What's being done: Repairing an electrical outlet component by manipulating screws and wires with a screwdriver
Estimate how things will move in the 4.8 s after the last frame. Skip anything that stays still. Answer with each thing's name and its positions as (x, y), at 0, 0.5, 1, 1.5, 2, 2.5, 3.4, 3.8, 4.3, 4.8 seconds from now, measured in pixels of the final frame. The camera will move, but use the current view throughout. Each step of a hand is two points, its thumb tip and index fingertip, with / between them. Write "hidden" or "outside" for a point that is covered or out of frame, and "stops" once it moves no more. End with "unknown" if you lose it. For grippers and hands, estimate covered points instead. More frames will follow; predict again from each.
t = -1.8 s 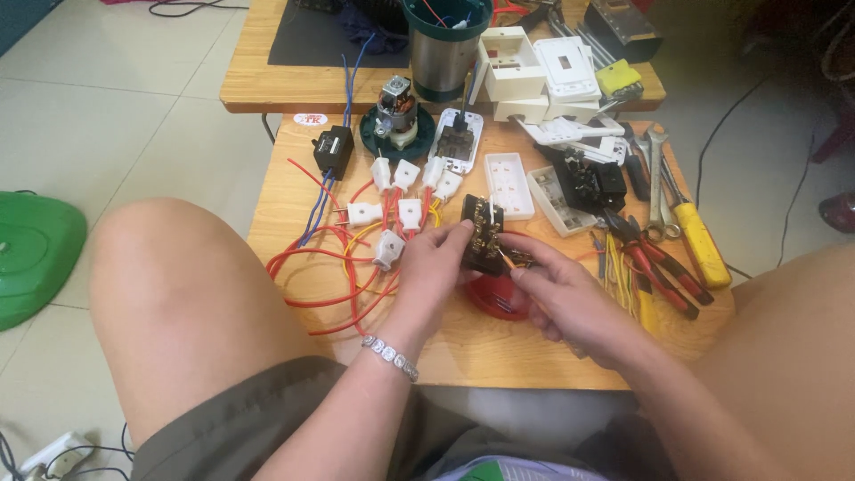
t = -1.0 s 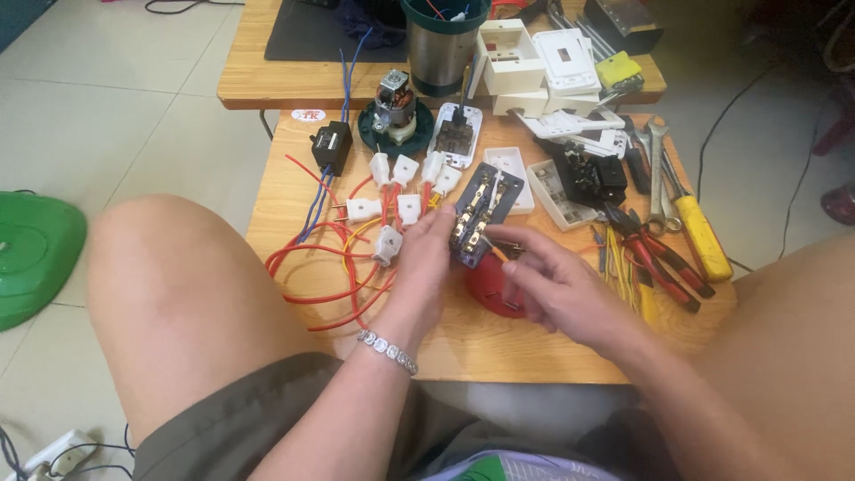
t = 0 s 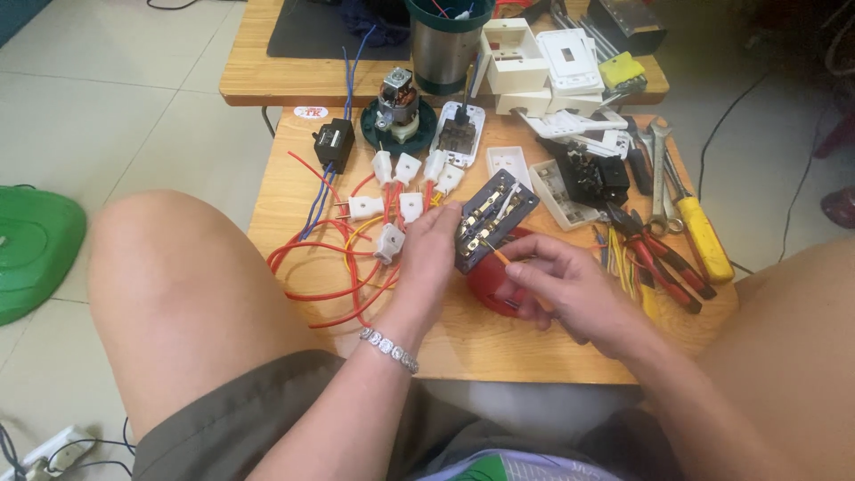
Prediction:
black outlet block with brass contacts: (492, 219) (492, 218) (492, 219) (487, 200) (505, 187) (495, 190) (485, 198) stops
small orange screwdriver: (514, 267) (513, 267) (505, 270) (537, 284) (544, 283) stops
left hand: (458, 200)/(477, 216) (459, 201)/(479, 219) (456, 203)/(472, 216) (467, 201)/(471, 197) (487, 212)/(488, 194) (481, 205)/(479, 190) (477, 202)/(475, 197) (480, 202)/(480, 199) (487, 213)/(480, 207) (480, 211)/(477, 206)
right hand: (513, 270)/(501, 256) (513, 269)/(501, 256) (505, 273)/(496, 261) (523, 249)/(508, 217) (532, 246)/(519, 218) (534, 244)/(517, 212) stops

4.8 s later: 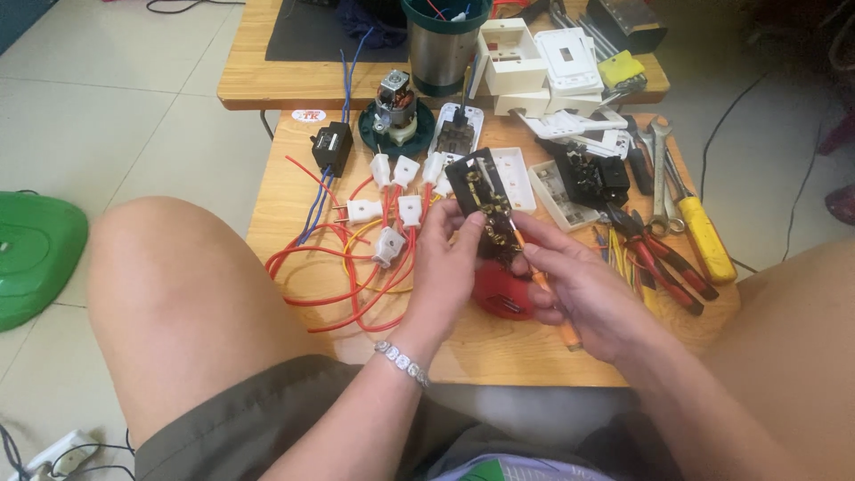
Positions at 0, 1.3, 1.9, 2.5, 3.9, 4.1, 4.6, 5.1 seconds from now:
black outlet block with brass contacts: (482, 200) (481, 201) (487, 205) (487, 202) (460, 200) (454, 195) (457, 194) (486, 195)
small orange screwdriver: (544, 286) (548, 286) (545, 285) (536, 247) (533, 244) (524, 253) (541, 255) (550, 246)
left hand: (477, 217)/(473, 212) (475, 213)/(474, 207) (483, 219)/(476, 214) (483, 218)/(476, 211) (466, 208)/(458, 214) (465, 206)/(456, 207) (467, 209)/(453, 208) (500, 219)/(481, 218)
right hand: (528, 249)/(514, 213) (531, 252)/(516, 212) (531, 247)/(518, 214) (537, 254)/(510, 221) (539, 246)/(515, 218) (528, 250)/(507, 229) (517, 259)/(517, 254) (510, 244)/(518, 235)

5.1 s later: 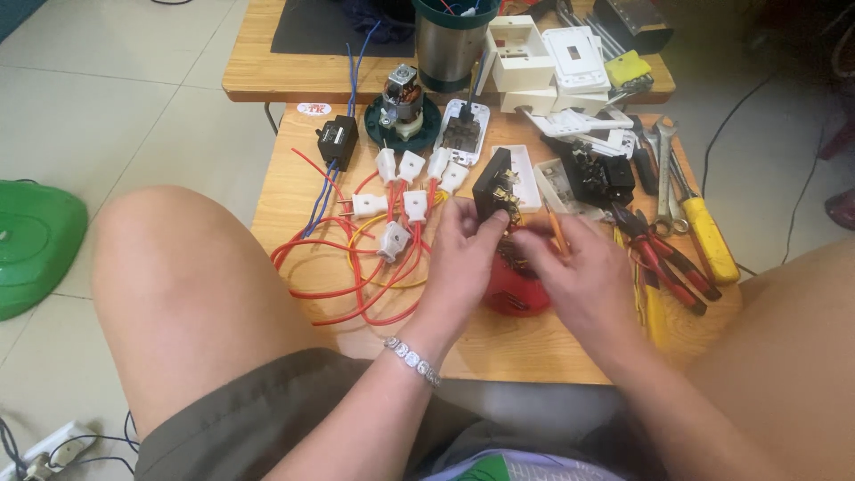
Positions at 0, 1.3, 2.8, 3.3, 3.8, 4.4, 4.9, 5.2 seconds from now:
black outlet block with brass contacts: (497, 191) (489, 188) (486, 190) (471, 196) (467, 192) (472, 194) (486, 192) (486, 196)
small orange screwdriver: (561, 244) (569, 247) (571, 248) (543, 247) (517, 253) (530, 260) (549, 263) (545, 269)
left hand: (510, 216)/(491, 214) (500, 209)/(480, 209) (493, 204)/(478, 196) (459, 200)/(465, 191) (460, 203)/(460, 189) (463, 204)/(461, 187) (480, 208)/(479, 188) (481, 213)/(483, 195)
right hand: (521, 241)/(529, 233) (535, 231)/(533, 242) (531, 231)/(533, 237) (529, 254)/(536, 207) (521, 256)/(514, 234) (530, 250)/(519, 234) (548, 243)/(529, 243) (537, 247)/(517, 244)

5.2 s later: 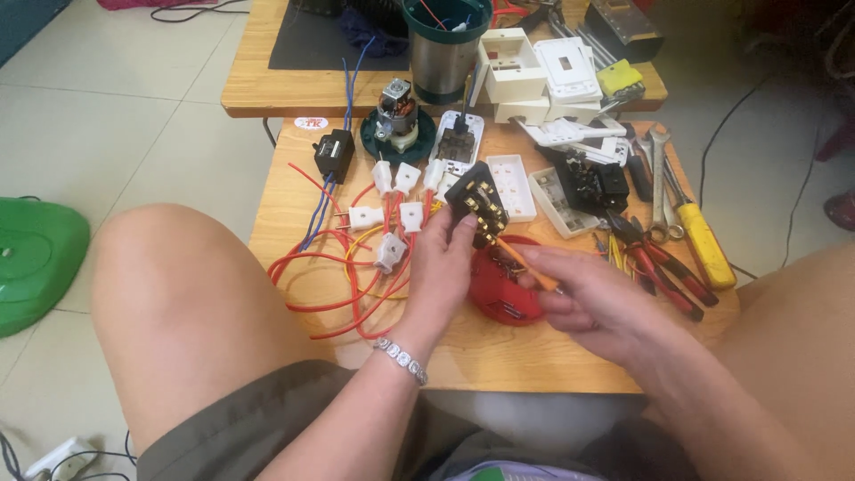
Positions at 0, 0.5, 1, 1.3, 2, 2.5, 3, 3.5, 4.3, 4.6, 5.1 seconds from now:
black outlet block with brass contacts: (477, 203) (471, 204) (487, 220) (465, 212) (468, 209) (476, 207) stops
small orange screwdriver: (537, 274) (523, 254) (527, 262) (521, 265) (530, 285) (540, 281) (541, 279) (546, 282) (543, 291) stops
left hand: (472, 220)/(474, 202) (471, 217)/(472, 206) (476, 229)/(474, 213) (466, 226)/(457, 220) (475, 234)/(460, 222) (485, 236)/(470, 218) (490, 235)/(473, 215) stops
right hand: (528, 252)/(509, 250) (528, 270)/(510, 247) (529, 277)/(513, 248) (523, 275)/(512, 253) (523, 259)/(508, 232) (535, 257)/(503, 234) (538, 261)/(519, 246) (542, 259)/(517, 239) (533, 267)/(510, 232) (530, 263)/(508, 230) (528, 262)/(516, 224)

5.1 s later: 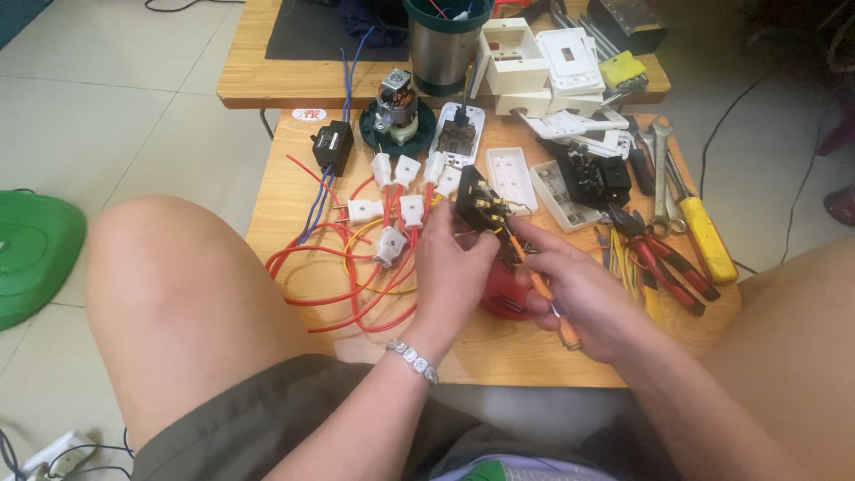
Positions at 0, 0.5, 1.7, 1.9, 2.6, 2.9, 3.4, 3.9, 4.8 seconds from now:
small orange screwdriver: (541, 286) (545, 282) (537, 276) (538, 276) (529, 262) (525, 253) (517, 248) (519, 252) (525, 251)
left hand: (495, 235)/(476, 217) (483, 230)/(465, 219) (484, 227)/(462, 207) (487, 230)/(466, 206) (493, 232)/(474, 209) (487, 227)/(467, 210) (475, 216)/(458, 215) (493, 226)/(473, 211) (485, 225)/(471, 213)

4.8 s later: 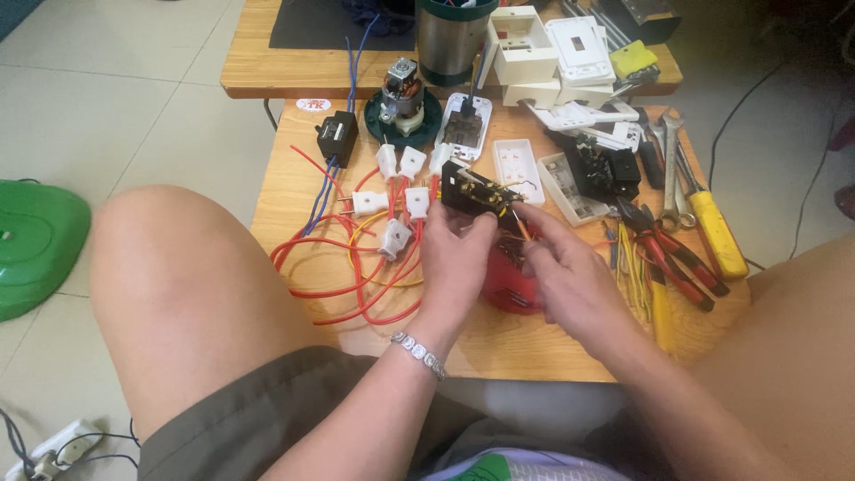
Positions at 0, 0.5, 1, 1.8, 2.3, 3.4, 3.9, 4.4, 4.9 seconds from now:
black outlet block with brass contacts: (480, 192) (480, 190) (481, 188) (490, 185) (484, 186) (490, 186) stops
small orange screwdriver: (530, 244) (528, 246) (549, 276) (547, 280) (549, 278) (563, 274) (571, 272) (573, 273) (563, 276)
right hand: (534, 249)/(516, 215) (533, 250)/(517, 216) (534, 243)/(516, 211) (532, 244)/(530, 219) (531, 243)/(523, 212) (544, 246)/(524, 210) (552, 248)/(525, 212) (555, 248)/(526, 212) (543, 248)/(528, 215)

